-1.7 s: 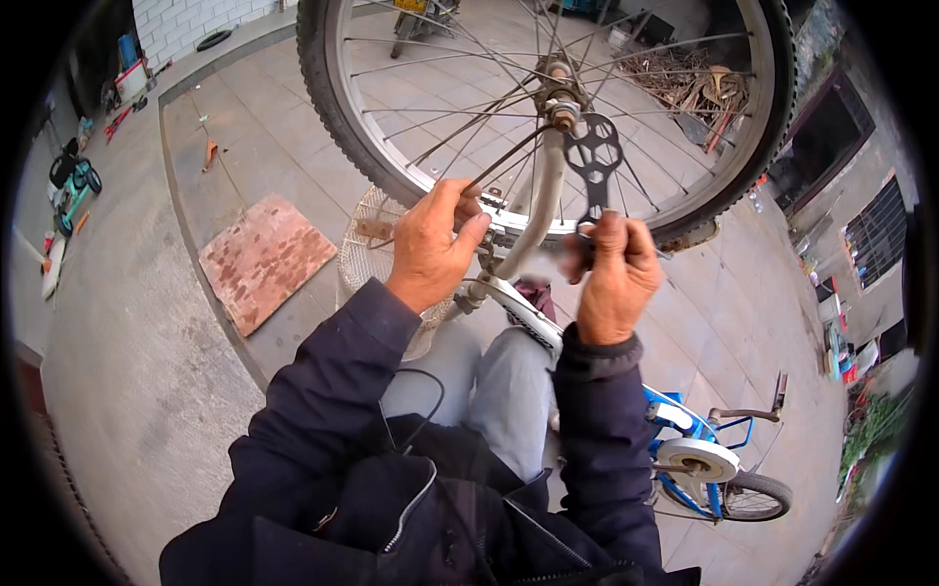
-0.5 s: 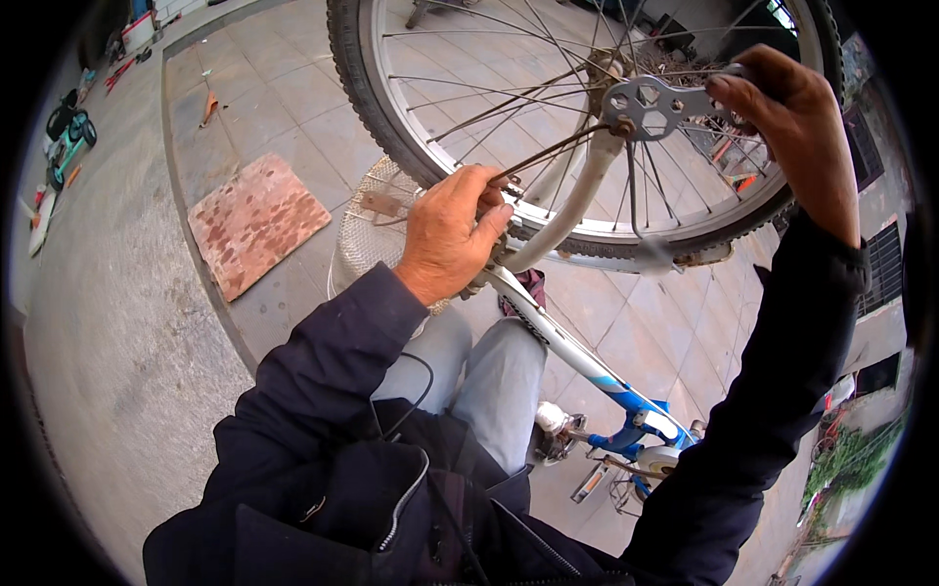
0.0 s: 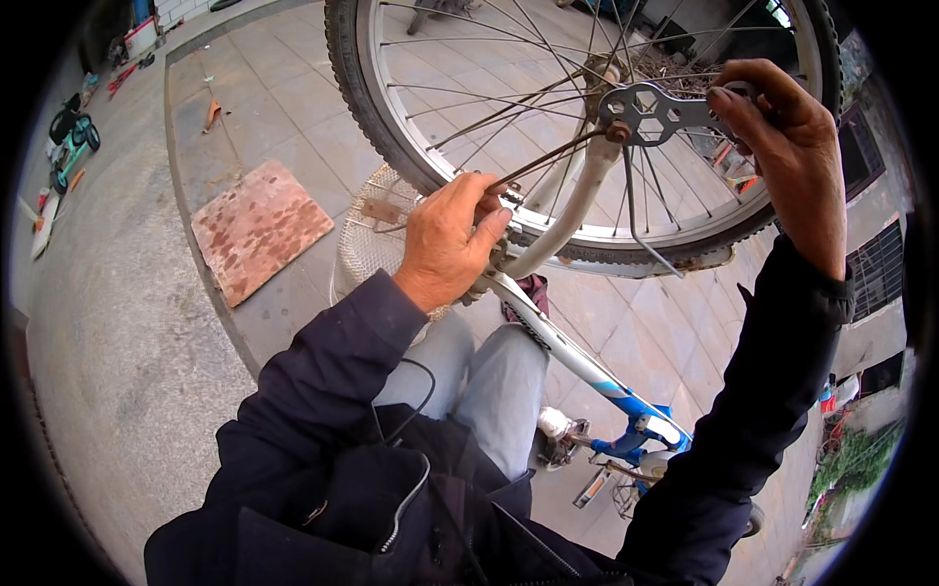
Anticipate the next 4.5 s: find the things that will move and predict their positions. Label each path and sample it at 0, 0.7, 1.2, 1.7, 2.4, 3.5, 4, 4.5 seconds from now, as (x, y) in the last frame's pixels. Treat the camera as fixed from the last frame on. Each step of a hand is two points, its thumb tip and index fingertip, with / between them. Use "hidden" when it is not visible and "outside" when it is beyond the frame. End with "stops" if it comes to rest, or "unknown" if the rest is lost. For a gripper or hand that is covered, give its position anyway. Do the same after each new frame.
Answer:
flat metal multi-hole wrench: (676, 111) (670, 132) (650, 168) (682, 154) (632, 175) (603, 199) (635, 191) (667, 164)
left hand: (499, 213)/(495, 183) (490, 191)/(493, 191) (494, 187)/(495, 188) (501, 193)/(497, 177) (519, 195)/(513, 173) (507, 202)/(500, 180) stops
right hand: (713, 99)/(714, 82) (710, 132)/(712, 125) (679, 184)/(676, 190) (728, 179)/(718, 181) (655, 204)/(643, 211) (600, 231)/(595, 243) (638, 226)/(634, 231) (690, 191)/(694, 187)

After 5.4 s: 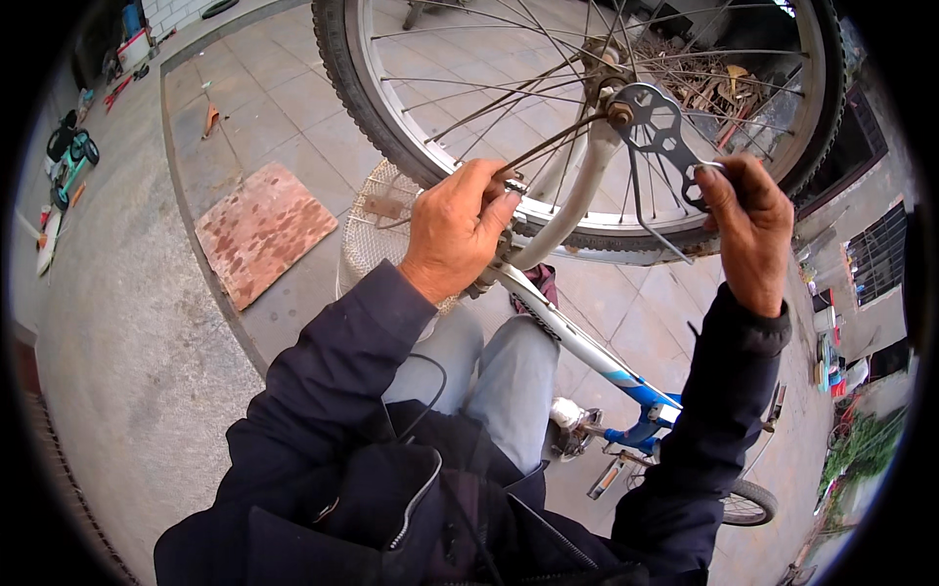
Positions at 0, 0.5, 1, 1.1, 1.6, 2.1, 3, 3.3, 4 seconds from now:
flat metal multi-hole wrench: (671, 144) (660, 150) (637, 168) (568, 205) (636, 177) (648, 139) (655, 119) (640, 138) (633, 146)
right hand: (699, 173)/(704, 179) (676, 178)/(682, 192) (617, 193)/(632, 224) (575, 224)/(594, 248) (644, 199)/(633, 208) (659, 164)/(656, 174) (669, 134)/(680, 154) (632, 161)/(648, 189) (623, 178)/(622, 202)

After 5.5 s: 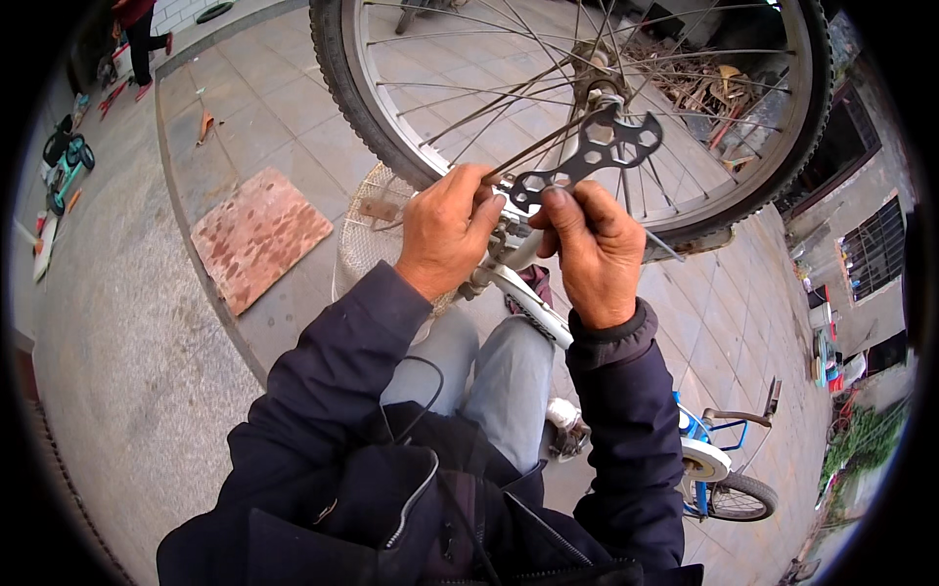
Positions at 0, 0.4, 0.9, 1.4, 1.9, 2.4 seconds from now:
flat metal multi-hole wrench: (585, 160) (596, 157) (606, 147) (614, 146) (605, 144) (605, 147)
right hand: (548, 195)/(547, 204) (581, 201)/(586, 220) (621, 193)/(637, 213) (639, 177)/(643, 198) (630, 179)/(620, 210) (628, 181)/(605, 208)

